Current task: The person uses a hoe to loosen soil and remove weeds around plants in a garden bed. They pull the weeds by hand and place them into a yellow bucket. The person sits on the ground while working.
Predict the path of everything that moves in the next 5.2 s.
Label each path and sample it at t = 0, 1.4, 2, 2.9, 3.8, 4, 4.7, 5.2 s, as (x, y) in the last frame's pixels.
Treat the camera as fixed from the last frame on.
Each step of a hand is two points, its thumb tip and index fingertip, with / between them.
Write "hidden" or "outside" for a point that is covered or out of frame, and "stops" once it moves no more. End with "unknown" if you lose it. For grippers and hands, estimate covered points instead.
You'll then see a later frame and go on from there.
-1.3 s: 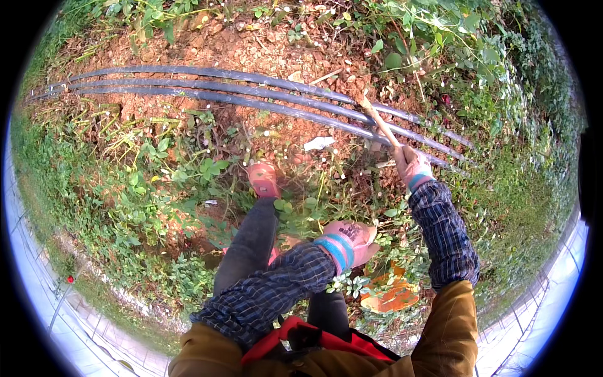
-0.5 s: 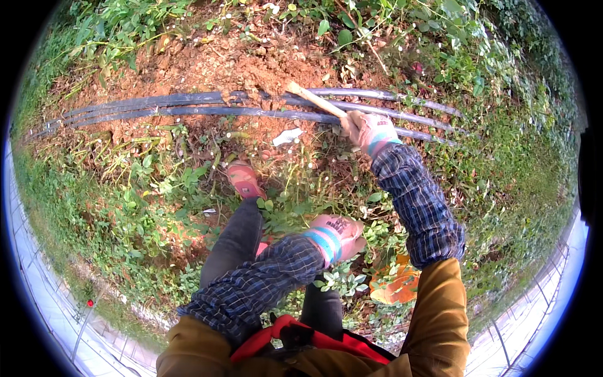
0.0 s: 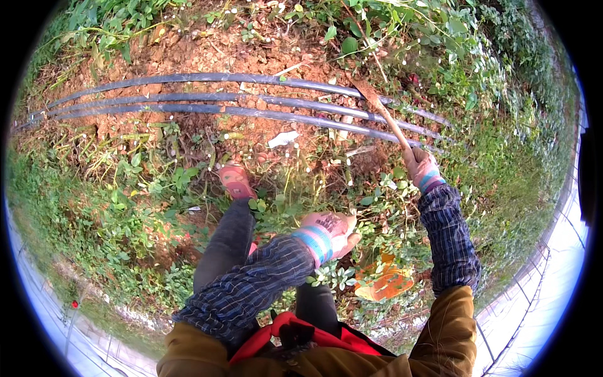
wooden-handled hand hoe: (385, 114) (311, 133) stops
leafy weed clump: (330, 64) (330, 64) (324, 44) (322, 65) (307, 66) (355, 146) (395, 345) (416, 241)
left hand: (358, 237)/(344, 228) (344, 231)/(337, 216) (344, 229)/(335, 213) (342, 222)/(332, 208) (342, 217)/(332, 203) (343, 221)/(333, 206) (343, 242)/(335, 226) (351, 252)/(343, 236)
right hand: (405, 150)/(405, 161) (332, 65)/(339, 66) (315, 62)/(321, 49) (326, 73)/(324, 74) (318, 91)/(328, 80) (370, 179)/(378, 167) (385, 348)/(387, 348) (412, 249)/(418, 252)

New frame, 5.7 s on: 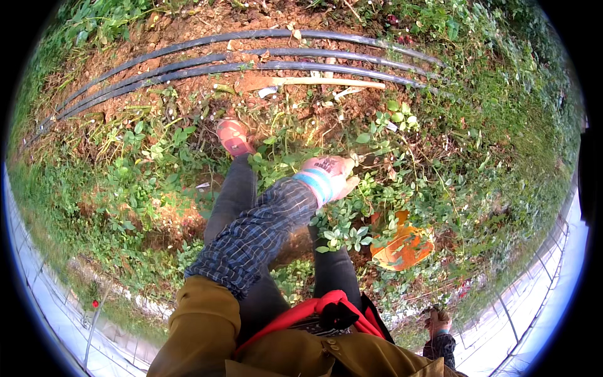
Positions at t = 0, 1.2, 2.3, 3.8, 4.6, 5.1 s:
wooden-handled hand hoe: (306, 81) (309, 78) (264, 151) (217, 78) (192, 58) (215, 71)
left hand: (356, 180)/(344, 170) (348, 175)/(339, 167) (186, 131)/(179, 132) (181, 125)/(189, 129) (182, 132)/(190, 135) (178, 135)/(187, 137)
right hand: (434, 310)/(433, 316) (362, 78)/(366, 75) (319, 198)/(316, 184) (250, 55)/(242, 52) (210, 24)/(206, 23) (226, 54)/(225, 49)

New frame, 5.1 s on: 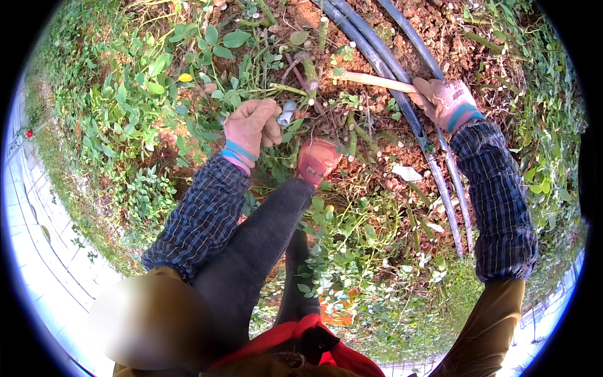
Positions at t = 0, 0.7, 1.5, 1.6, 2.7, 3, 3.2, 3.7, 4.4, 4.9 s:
wooden-handled hand hoe: (381, 82) (442, 161) (397, 218) (398, 218) (389, 222) (393, 251) (398, 262) (339, 249) (338, 233) (354, 243)
reddish-brown leafy branch: (292, 66) (223, 111) (300, 73) (302, 74) (315, 119) (315, 119) (315, 119) (315, 119) (315, 119) hidden
left hand: (270, 100)/(275, 112) (147, 163)/(157, 158) (291, 91)/(270, 79) (290, 89)/(273, 81) (273, 192)/(281, 184) (316, 260)/(328, 223) (308, 251)/(316, 211) (235, 115)/(232, 115) (254, 95)/(252, 101) (51, 148)/(58, 140)
right hand: (416, 92)/(418, 84) (473, 215)/(476, 203) (383, 283)/(380, 276) (383, 283)/(379, 276) (369, 276)/(360, 273) (368, 292)/(365, 279) (370, 302)/(366, 289) (326, 310)/(325, 298) (329, 293)/(326, 284) (339, 298)/(338, 290)

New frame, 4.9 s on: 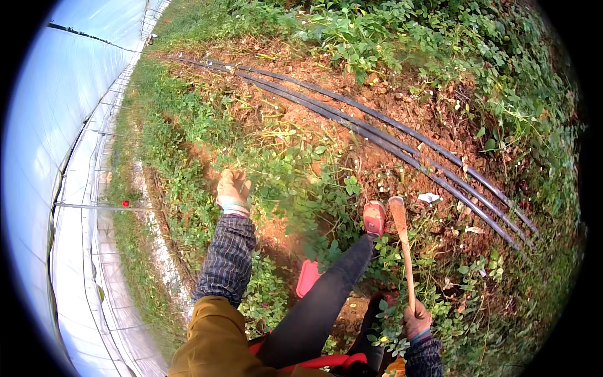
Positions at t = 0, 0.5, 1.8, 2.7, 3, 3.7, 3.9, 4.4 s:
wooden-handled hand hoe: (406, 253) (389, 255) (379, 207) (394, 281) (413, 318) (405, 346) (420, 332) (426, 313)
reddish-brown leafy branch: hidden hidden (355, 168) (396, 216) outside outside hidden hidden
left hand: (227, 172)/(232, 171) (226, 158)/(236, 159) (355, 184)/(343, 190) (392, 226)/(393, 227) outside (450, 348)/(449, 340) (447, 267)/(441, 250) (439, 257)/(437, 254)
right hand: (406, 308)/(405, 303) (395, 307)/(390, 302) (384, 233)/(387, 228) (390, 332)/(391, 324) (393, 372)/(398, 370) (377, 372)/(380, 365) (388, 367)/(395, 360) (406, 351)/(413, 344)

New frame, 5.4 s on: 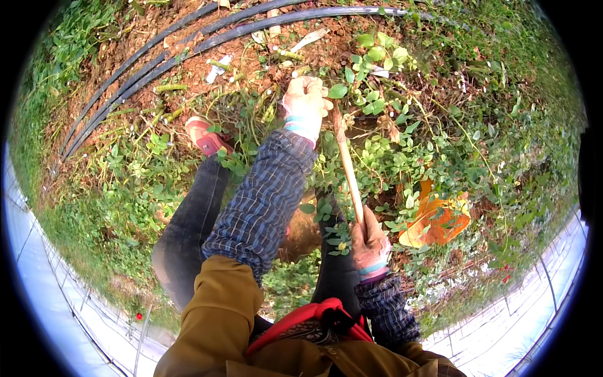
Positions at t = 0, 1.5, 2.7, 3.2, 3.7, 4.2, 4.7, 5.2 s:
wooden-handled hand hoe: (349, 170) (352, 151) (351, 157) (357, 163) (353, 163) (357, 171) (355, 172) (354, 176)
small weed tuft: hidden hidden hidden hidden (310, 38) outside hidden hidden
left hand: (320, 80)/(316, 81) (322, 29)/(321, 30) (323, 70)/(310, 46) (322, 54)/(309, 48) (312, 50)/(302, 37) outside (255, 110)/(256, 105) (332, 89)/(309, 85)
right hand: (357, 225)/(365, 209) (367, 212)/(359, 196) (359, 222)/(358, 189) (369, 224)/(364, 201) (365, 226)/(359, 204) (374, 241)/(368, 220) (370, 246)/(365, 227) (368, 250)/(366, 231)

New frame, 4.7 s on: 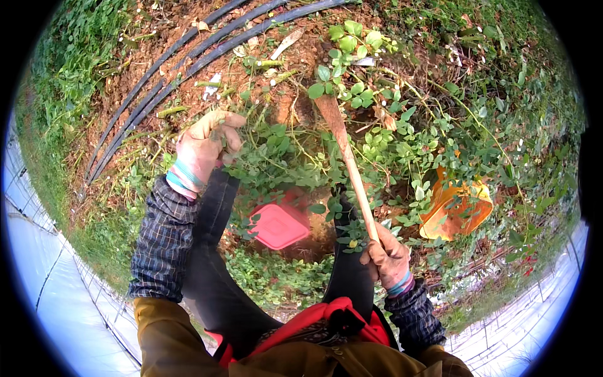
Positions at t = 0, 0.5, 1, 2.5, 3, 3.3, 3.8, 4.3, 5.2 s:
wooden-handled hand hoe: (351, 168) (353, 172) (354, 194) (362, 85) (378, 83) (347, 70) (373, 110) (384, 160) (332, 200)
small weed sprig with roots: hidden hidden (304, 72) (315, 77) (181, 48) (44, 59) hidden hidden hidden
left hand: (233, 124)/(238, 119) (319, 87)/(298, 87) (313, 72)/(292, 72) (322, 85)/(320, 84) (190, 51)/(200, 47) (49, 62)/(46, 55) (243, 67)/(244, 58) (165, 37)/(163, 35) (239, 67)/(244, 63)
right hand: (373, 244)/(368, 224) (372, 247)/(371, 228) (372, 265)/(371, 249) (395, 126)/(388, 121) (420, 115)/(410, 113) (387, 93)/(381, 107) (409, 181)/(400, 179) (396, 240)/(396, 225) (362, 277)/(360, 264)

